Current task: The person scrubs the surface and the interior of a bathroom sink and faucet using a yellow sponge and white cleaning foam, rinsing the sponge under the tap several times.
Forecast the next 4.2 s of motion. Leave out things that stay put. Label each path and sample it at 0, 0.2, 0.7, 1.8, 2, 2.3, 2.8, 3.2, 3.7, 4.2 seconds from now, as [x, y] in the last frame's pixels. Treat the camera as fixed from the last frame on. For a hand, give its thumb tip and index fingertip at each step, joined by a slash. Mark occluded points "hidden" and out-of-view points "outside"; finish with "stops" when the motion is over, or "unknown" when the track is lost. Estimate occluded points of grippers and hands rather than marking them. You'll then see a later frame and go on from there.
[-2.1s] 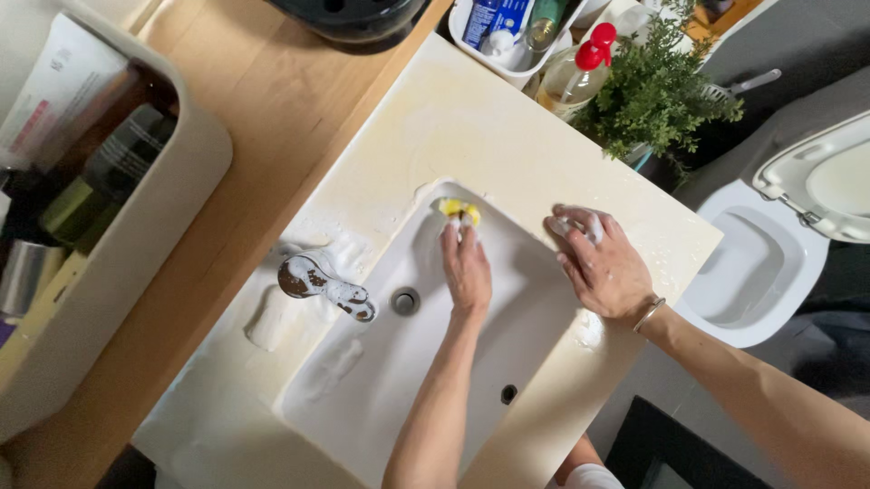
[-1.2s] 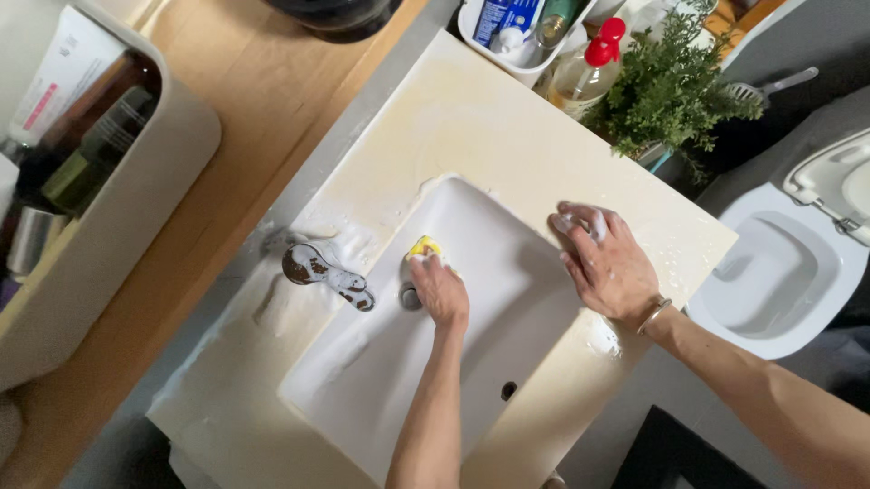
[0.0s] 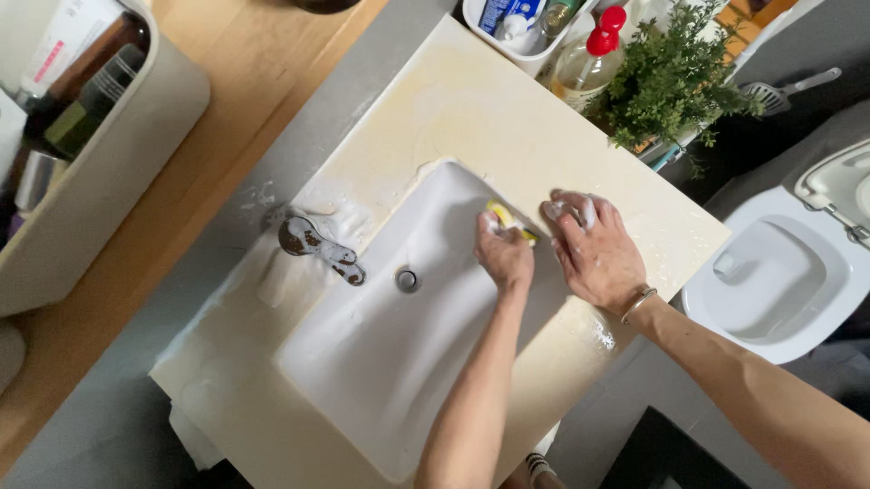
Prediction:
yellow sponge: [506, 220] [477, 240] [525, 256] [559, 269] [517, 281] [498, 288] [457, 243] [439, 222] [446, 199] [427, 219]
left hand: [512, 233]/[501, 220] [479, 245]/[475, 233] [527, 275]/[518, 247] [553, 274]/[562, 254] [506, 301]/[518, 275] [488, 304]/[500, 287] [454, 262]/[459, 241] [440, 244]/[446, 229] [453, 222]/[456, 207] [431, 227]/[434, 216]
right hand: [555, 244]/[549, 209] [557, 234]/[553, 199] [556, 236]/[549, 202] [559, 229]/[552, 198] [559, 228]/[552, 196] [558, 230]/[552, 200] [552, 232]/[550, 196] [553, 236]/[554, 202] [555, 230]/[555, 194] [550, 225]/[552, 188]

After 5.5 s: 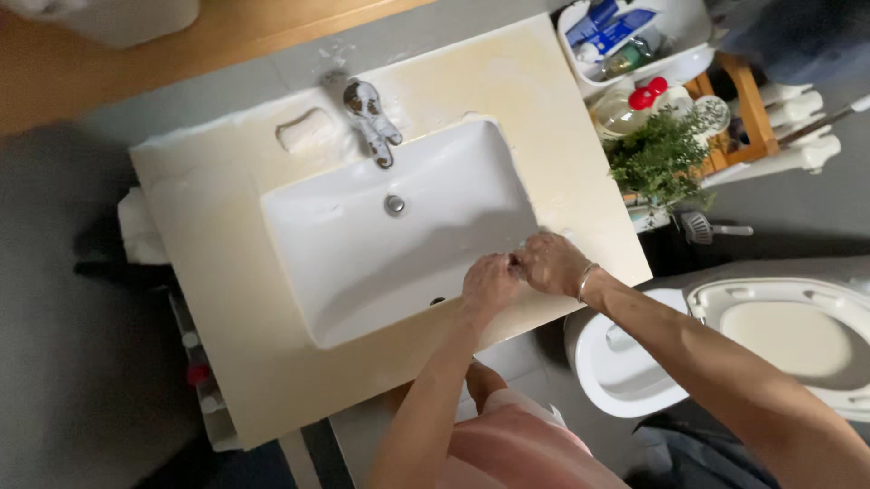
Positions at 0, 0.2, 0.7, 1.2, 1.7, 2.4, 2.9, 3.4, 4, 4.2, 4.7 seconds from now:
left hand: [509, 269]/[510, 265] [453, 299]/[455, 297] [465, 296]/[461, 297] [506, 280]/[504, 280] [432, 306]/[429, 309] [411, 321]/[406, 325] [370, 322]/[367, 302] [376, 335]/[383, 313] [385, 338]/[382, 323] [358, 350]/[361, 335] [341, 339]/[340, 331]
right hand: [509, 271]/[518, 264] [469, 297]/[468, 292] [480, 297]/[475, 292] [524, 285]/[524, 274] [449, 314]/[442, 302] [417, 327]/[415, 316] [390, 320]/[389, 313] [389, 321]/[389, 303] [414, 306]/[415, 294] [386, 321]/[393, 320] [360, 321]/[364, 319]

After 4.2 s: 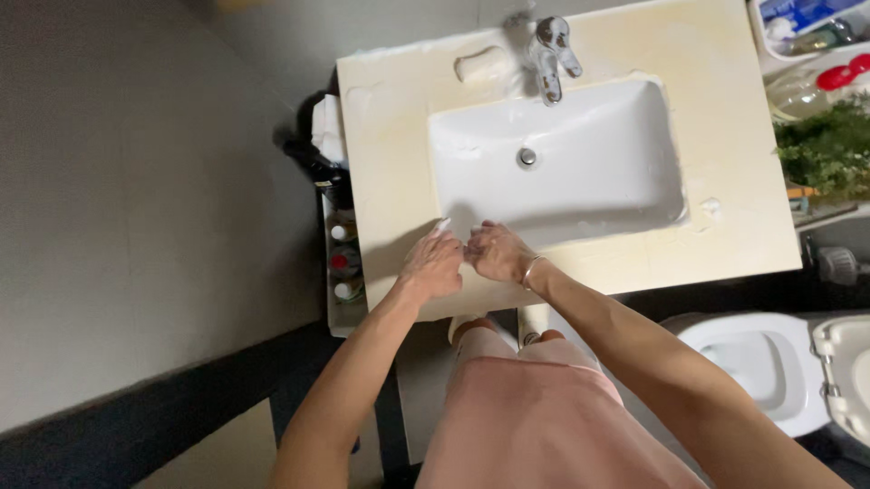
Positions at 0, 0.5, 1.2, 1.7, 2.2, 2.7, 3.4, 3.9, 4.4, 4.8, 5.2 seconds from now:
yellow sponge: hidden hidden hidden hidden [524, 227] [540, 235] [545, 229] [477, 249] [482, 264] [524, 252] [530, 233]
left hand: [453, 271]/[457, 261] [440, 258]/[440, 253] [502, 262]/[494, 259] [516, 248]/[508, 251] [520, 233]/[527, 227] [521, 245]/[541, 243] [529, 237]/[543, 230] [459, 248]/[471, 249] [462, 257]/[473, 262] [505, 257]/[522, 251] [515, 235]/[532, 232]
right hand: [479, 259]/[484, 261] [460, 246]/[462, 249] [507, 249]/[505, 255] [526, 242]/[516, 244] [585, 220]/[585, 213] [587, 218]/[592, 219] [586, 217]/[592, 218] [590, 214]/[596, 212] [592, 213]/[600, 214] stops

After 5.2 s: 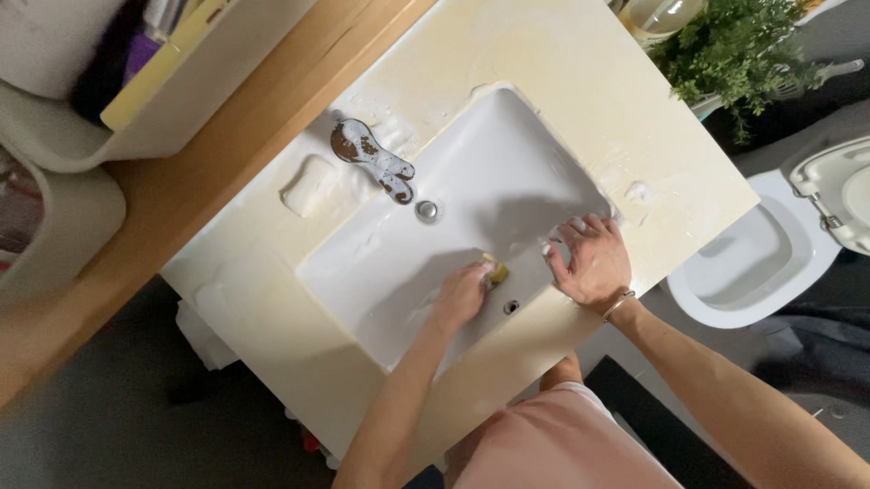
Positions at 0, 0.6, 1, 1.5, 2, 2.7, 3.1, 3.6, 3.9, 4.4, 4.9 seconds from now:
yellow sponge: [493, 270] [526, 253] [549, 253] [573, 228] [523, 257] [493, 295] [448, 349] [441, 337] [386, 309] [365, 316] [329, 284]
left hand: [480, 282]/[494, 267] [520, 263]/[532, 253] [530, 255]/[540, 247] [556, 236]/[568, 230] [502, 263]/[512, 259] [474, 305]/[492, 284] [447, 362]/[451, 350] [433, 341]/[437, 339] [412, 320]/[412, 316] [378, 375]/[373, 357] [345, 375]/[311, 349]
right hand: [549, 249]/[558, 235] [575, 237]/[581, 213] [582, 236]/[593, 210] [585, 233]/[594, 210] [581, 235]/[588, 213] [570, 230]/[578, 212] [564, 223]/[572, 209] [558, 220]/[566, 209] [516, 241]/[514, 230] [377, 318]/[363, 316] [327, 283]/[319, 277]

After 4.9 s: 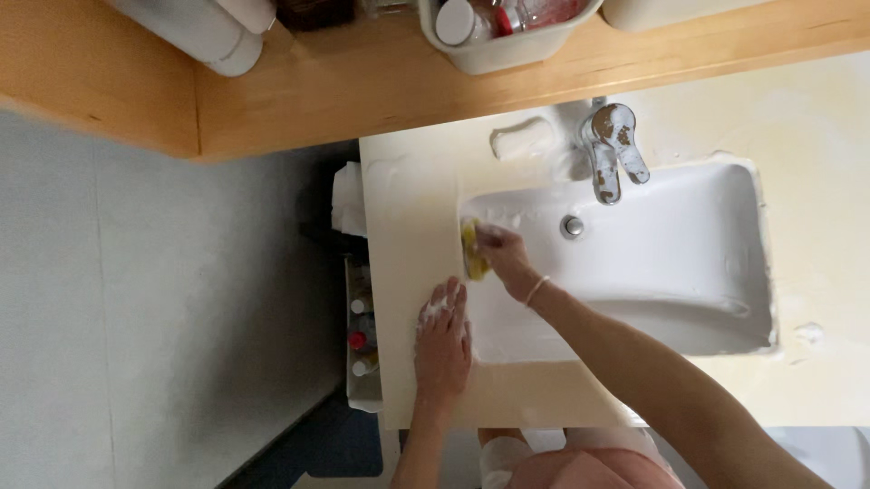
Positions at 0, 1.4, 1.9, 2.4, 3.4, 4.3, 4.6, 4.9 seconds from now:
yellow sponge: [474, 249] [461, 236] [471, 282] [479, 289] [494, 362] [481, 353] [482, 336] [472, 313]
left hand: [466, 323]/[459, 285] [460, 333]/[463, 289] [465, 335]/[469, 290] [467, 331]/[473, 289] [470, 332]/[479, 292] stops
right hand: [475, 246]/[469, 238] [461, 248]/[455, 225] [475, 290]/[471, 263] [482, 289]/[479, 263] [502, 367]/[492, 365] [511, 356]/[500, 344] [486, 334]/[472, 317] [486, 298]/[478, 278]

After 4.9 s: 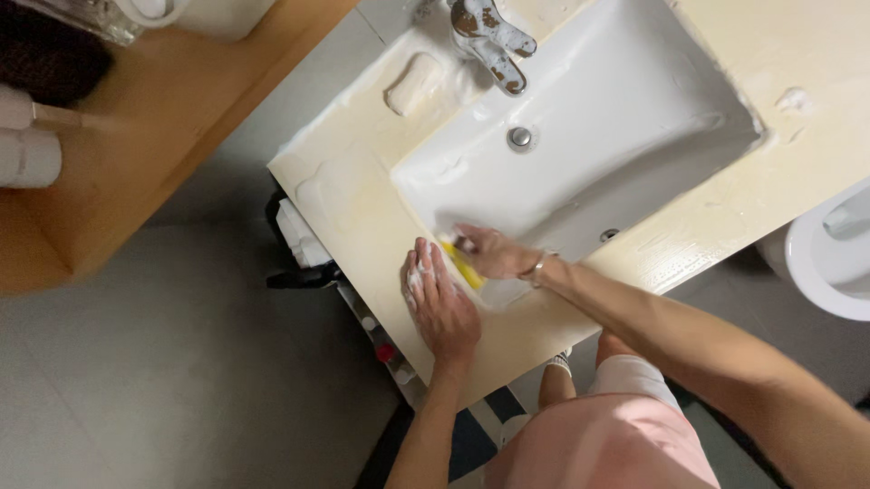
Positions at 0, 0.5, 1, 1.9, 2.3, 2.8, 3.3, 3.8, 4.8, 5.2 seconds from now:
yellow sponge: [461, 262] [435, 232] [443, 220] [404, 192] [403, 189] [435, 178] [456, 175] [424, 222] [477, 257] [498, 224]
right hand: [463, 241]/[448, 227] [447, 232]/[441, 224] [444, 229]/[442, 225] [422, 208]/[395, 187] [421, 193]/[404, 176] [449, 180]/[442, 170] [453, 191]/[439, 177] [443, 222]/[436, 208] [470, 243]/[457, 218] [504, 258]/[497, 240]

